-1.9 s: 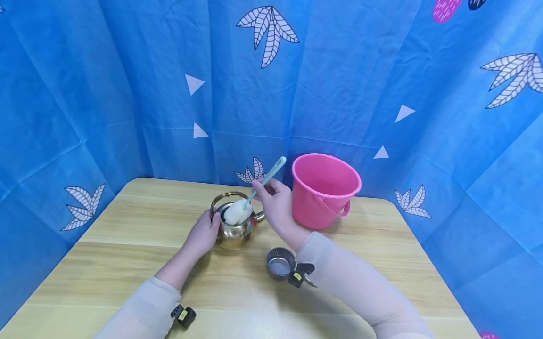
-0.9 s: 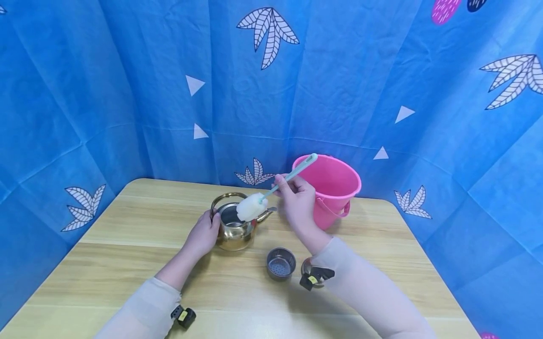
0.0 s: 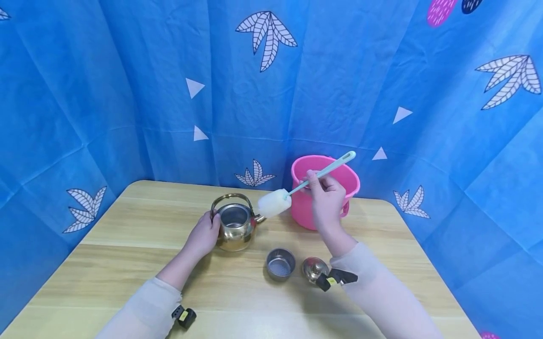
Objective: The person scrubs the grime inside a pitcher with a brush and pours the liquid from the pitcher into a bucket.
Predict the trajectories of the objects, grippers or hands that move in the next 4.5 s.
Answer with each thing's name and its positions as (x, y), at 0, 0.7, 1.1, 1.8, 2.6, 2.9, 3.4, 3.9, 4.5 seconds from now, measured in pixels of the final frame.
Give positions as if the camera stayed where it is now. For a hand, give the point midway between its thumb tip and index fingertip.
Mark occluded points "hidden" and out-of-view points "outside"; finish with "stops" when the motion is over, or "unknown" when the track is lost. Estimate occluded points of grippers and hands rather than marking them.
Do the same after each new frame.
sponge brush with light green handle: (301, 186) (329, 192) (345, 196) (365, 204) (371, 217) (370, 222) (366, 230) (365, 235) (365, 239)
right hand: (305, 172) (334, 177) (354, 182) (378, 190) (385, 205) (385, 210) (380, 220) (378, 226) (376, 230)

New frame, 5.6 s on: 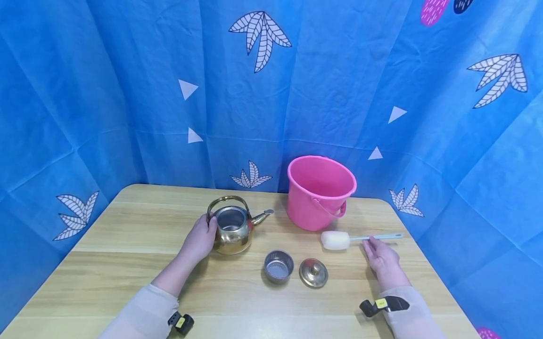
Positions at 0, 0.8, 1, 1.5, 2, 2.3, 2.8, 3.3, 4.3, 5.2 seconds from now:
right hand: (372, 239) (371, 240) (371, 240) (372, 240) (374, 235) (375, 232) (376, 227) (373, 221) (365, 212) (349, 202)

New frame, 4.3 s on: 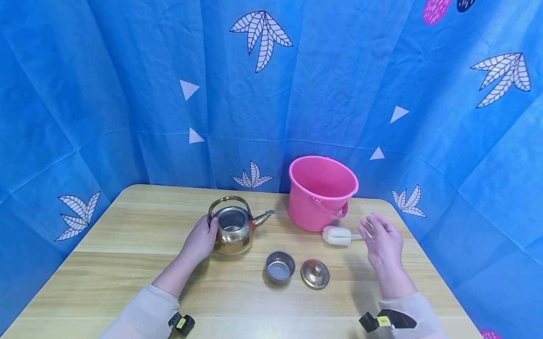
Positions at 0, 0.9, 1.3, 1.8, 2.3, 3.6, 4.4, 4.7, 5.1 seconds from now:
right hand: (367, 213) (351, 203) (341, 199) (327, 199) (310, 201) (283, 206) (272, 207) (268, 208) (264, 211)

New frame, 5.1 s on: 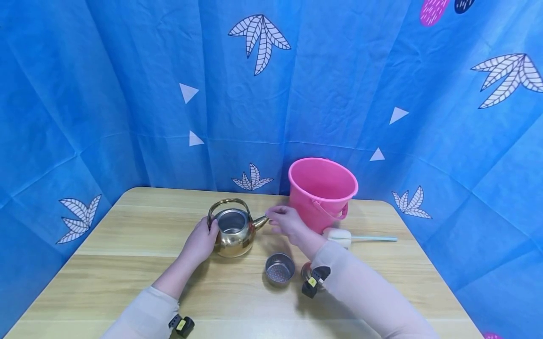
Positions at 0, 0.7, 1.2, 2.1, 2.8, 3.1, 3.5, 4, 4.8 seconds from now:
right hand: (263, 213) (256, 216) (256, 218) (250, 222) (248, 222) (249, 222) (249, 222) (250, 221) (256, 219)

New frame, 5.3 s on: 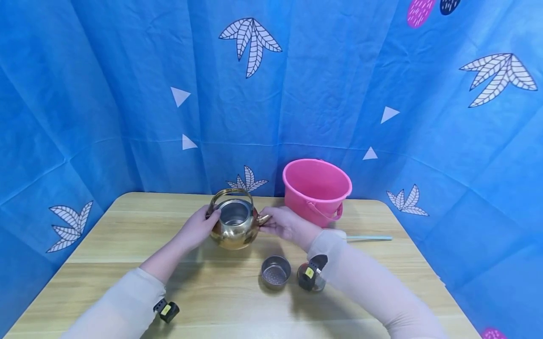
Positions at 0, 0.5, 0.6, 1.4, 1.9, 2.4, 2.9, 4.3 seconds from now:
gold metal teapot pitcher: (234, 225) (240, 218) (241, 216) (255, 199) (262, 186) (273, 174) (284, 168) (301, 156)
left hand: (214, 210) (221, 206) (222, 205) (236, 187) (244, 172) (256, 162) (267, 158) (285, 148)
right hand: (255, 217) (261, 211) (263, 209) (280, 191) (288, 178) (298, 167) (308, 161) (325, 150)

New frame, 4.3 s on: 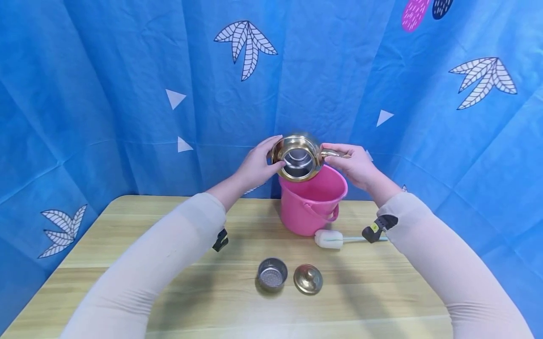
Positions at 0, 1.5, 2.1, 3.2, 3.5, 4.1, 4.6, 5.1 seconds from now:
gold metal teapot pitcher: (297, 157) (301, 156) (303, 155) (307, 151) (308, 151) (309, 150) (310, 149) (312, 147)

